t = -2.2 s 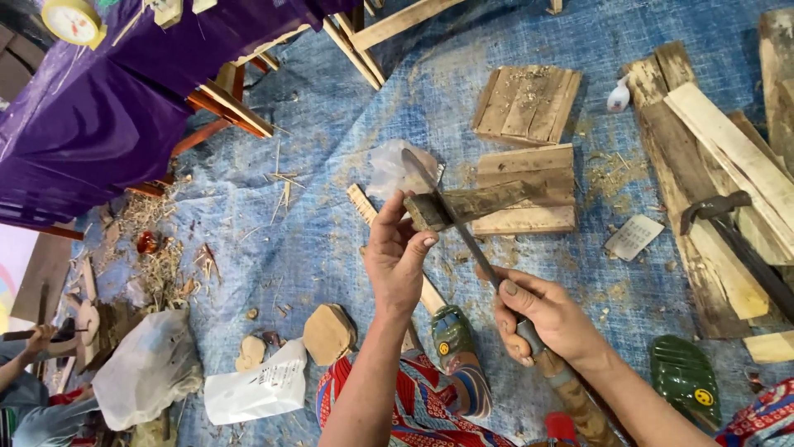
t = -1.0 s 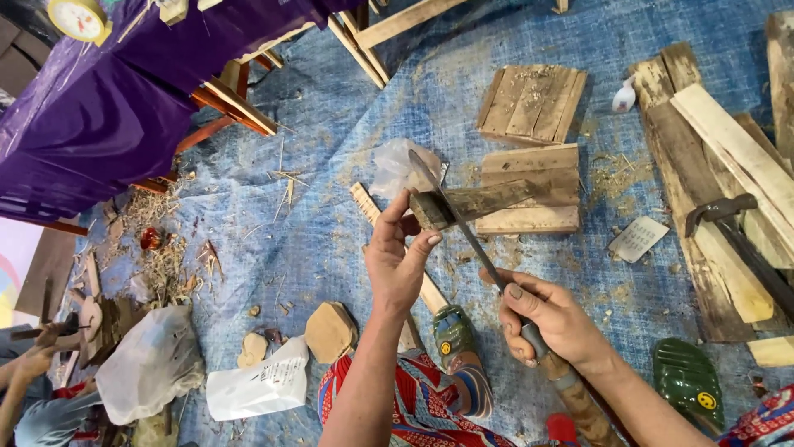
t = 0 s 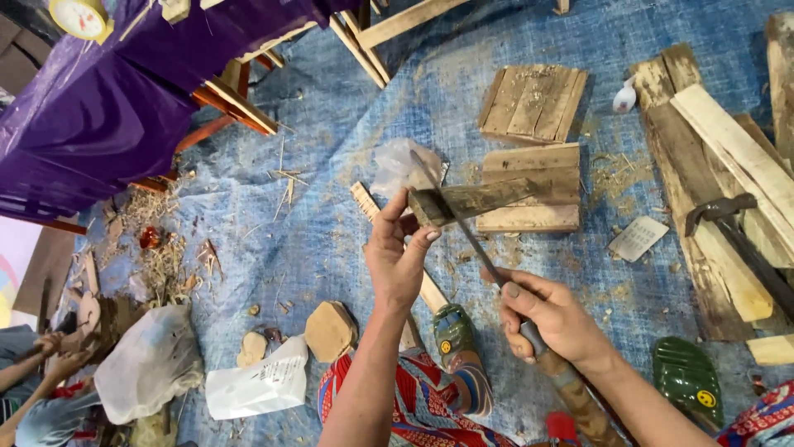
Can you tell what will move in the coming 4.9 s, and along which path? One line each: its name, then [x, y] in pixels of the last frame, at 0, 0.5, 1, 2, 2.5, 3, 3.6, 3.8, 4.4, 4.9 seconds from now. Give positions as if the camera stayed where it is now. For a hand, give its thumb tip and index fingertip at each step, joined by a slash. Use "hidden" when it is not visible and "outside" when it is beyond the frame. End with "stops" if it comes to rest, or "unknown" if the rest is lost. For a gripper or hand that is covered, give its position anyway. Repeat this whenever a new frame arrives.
right hand: [509, 284]/[488, 271] [507, 287]/[492, 270] [503, 287]/[494, 269] [506, 287]/[495, 266] [503, 290]/[491, 269] [501, 303]/[485, 271] [508, 285]/[493, 264] [505, 286]/[492, 261] [503, 285]/[492, 264] [512, 282]/[500, 261]

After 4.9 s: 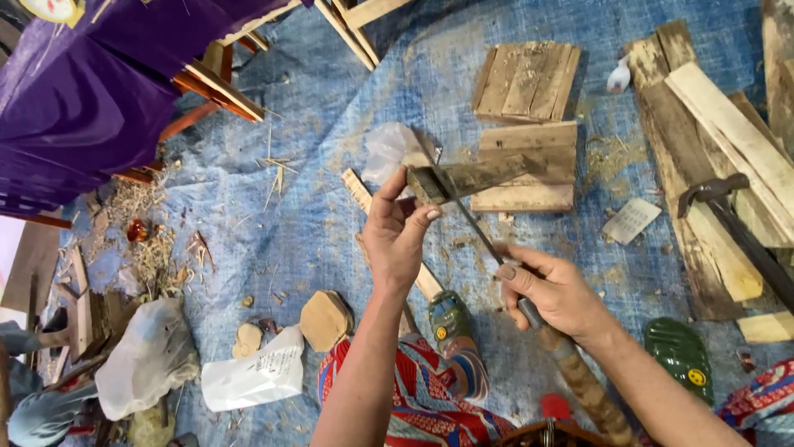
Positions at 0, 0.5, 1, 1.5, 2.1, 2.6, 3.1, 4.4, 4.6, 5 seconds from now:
long-handled hooked knife: [502, 264] [505, 268] [508, 263] [483, 256] [450, 226] [448, 211] [445, 216] [535, 253] [503, 284] [502, 279]
dark weathered wood strip: [469, 178] [468, 179] [470, 183] [442, 169] [424, 152] [424, 143] [421, 148] [451, 186] [460, 186] [462, 186]
wooden plank block with pale edge: [527, 165] [527, 165] [527, 165] [527, 165] [511, 153] [483, 112] [505, 138] [521, 175] stops
left hand: [444, 207]/[405, 166] [438, 205]/[398, 164] [436, 201]/[396, 155] [418, 195]/[377, 149] [378, 194]/[346, 153] [386, 186]/[352, 144] [373, 184]/[342, 151] [425, 225]/[393, 179] [429, 220]/[395, 176] [422, 222]/[391, 179]
right hand: [506, 268]/[493, 247] [504, 268]/[492, 243] [507, 264]/[492, 238] [551, 212]/[575, 195] [551, 183]/[565, 176] [481, 226]/[476, 219] [452, 208]/[452, 207] [524, 263]/[511, 232] [485, 303]/[471, 268] [487, 299]/[468, 271]

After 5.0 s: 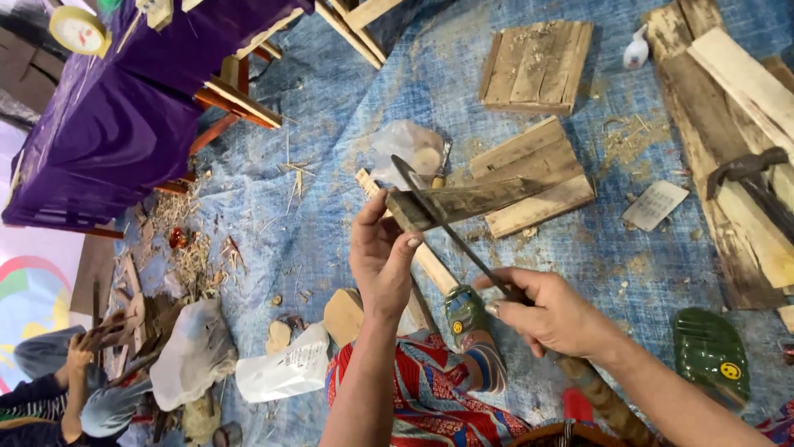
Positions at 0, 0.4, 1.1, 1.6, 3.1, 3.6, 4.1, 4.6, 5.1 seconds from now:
long-handled hooked knife: [511, 296] [513, 304] [524, 299] [518, 287] [527, 301] [531, 294] [541, 298] [538, 296] [538, 306]
dark weathered wood strip: [462, 201] [468, 213] [473, 211] [474, 203] [481, 213] stops
left hand: [420, 240]/[386, 198] [423, 247]/[388, 206] [437, 233]/[392, 190] [446, 220]/[396, 175] [461, 247]/[413, 198] [467, 248]/[420, 201] stops
right hand: [495, 319]/[476, 286] [500, 322]/[476, 303] [502, 302]/[489, 276] [504, 290]/[501, 280] [517, 321]/[513, 328] [519, 304]/[516, 305] [522, 310]/[525, 320] [528, 306]/[528, 307] [528, 332]/[523, 330]

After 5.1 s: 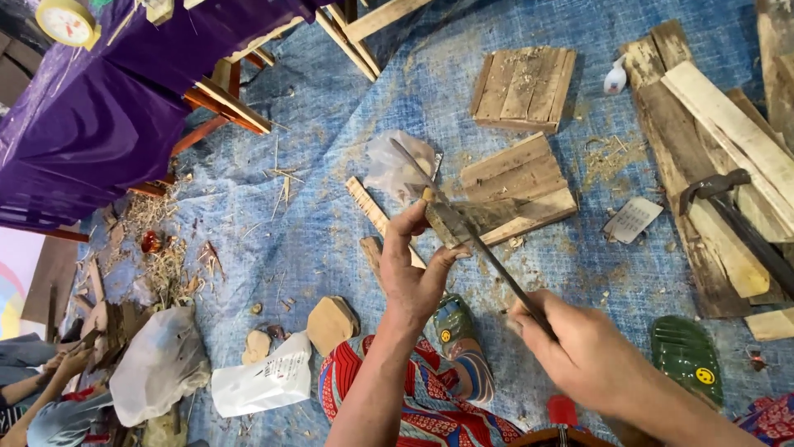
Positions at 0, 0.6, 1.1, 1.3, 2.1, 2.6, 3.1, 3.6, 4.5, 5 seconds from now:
right hand: [517, 328]/[512, 327] [524, 327]/[517, 328] [523, 310]/[518, 309] [519, 316]/[516, 319] [521, 304]/[519, 307] [521, 309]/[522, 309] [521, 332]/[514, 326] [518, 312]/[515, 314] [518, 310]/[519, 314] [517, 327]/[510, 321]

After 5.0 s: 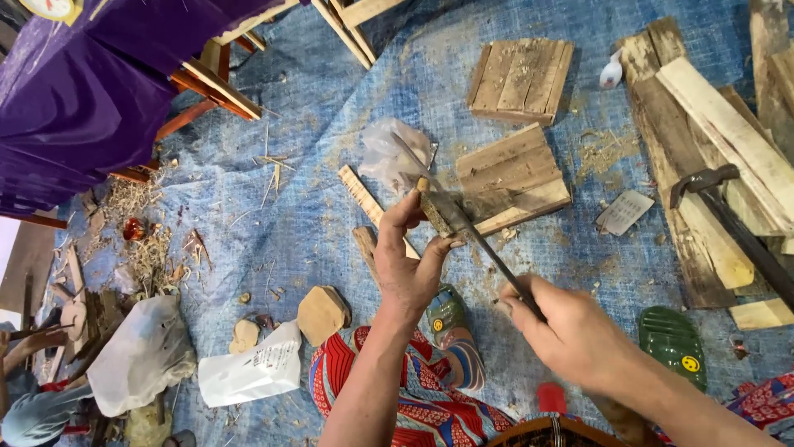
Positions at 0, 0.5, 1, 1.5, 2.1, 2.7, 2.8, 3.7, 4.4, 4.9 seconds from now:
long-handled hooked knife: [525, 296] [526, 289] [526, 290] [527, 285] [526, 287] [532, 260] [531, 259] [522, 265] stops
dark weathered wood strip: [470, 207] [471, 207] [467, 207] [469, 202] [471, 206] [464, 181] [463, 181] [467, 190] stops
left hand: [452, 237]/[414, 194] [455, 232]/[410, 190] [455, 233]/[407, 191] [459, 231]/[412, 188] [460, 233]/[412, 190] [469, 189]/[423, 137] [469, 185]/[426, 134] [460, 213]/[418, 164] [463, 213]/[417, 163] [458, 215]/[417, 169]
right hand: [509, 311]/[502, 305] [513, 287]/[498, 287] [511, 292]/[501, 293] [512, 290]/[504, 286] [508, 295]/[509, 291] [511, 254]/[513, 262] [511, 252]/[515, 261] [502, 263]/[501, 265] [506, 260]/[500, 263] [508, 270]/[504, 276]

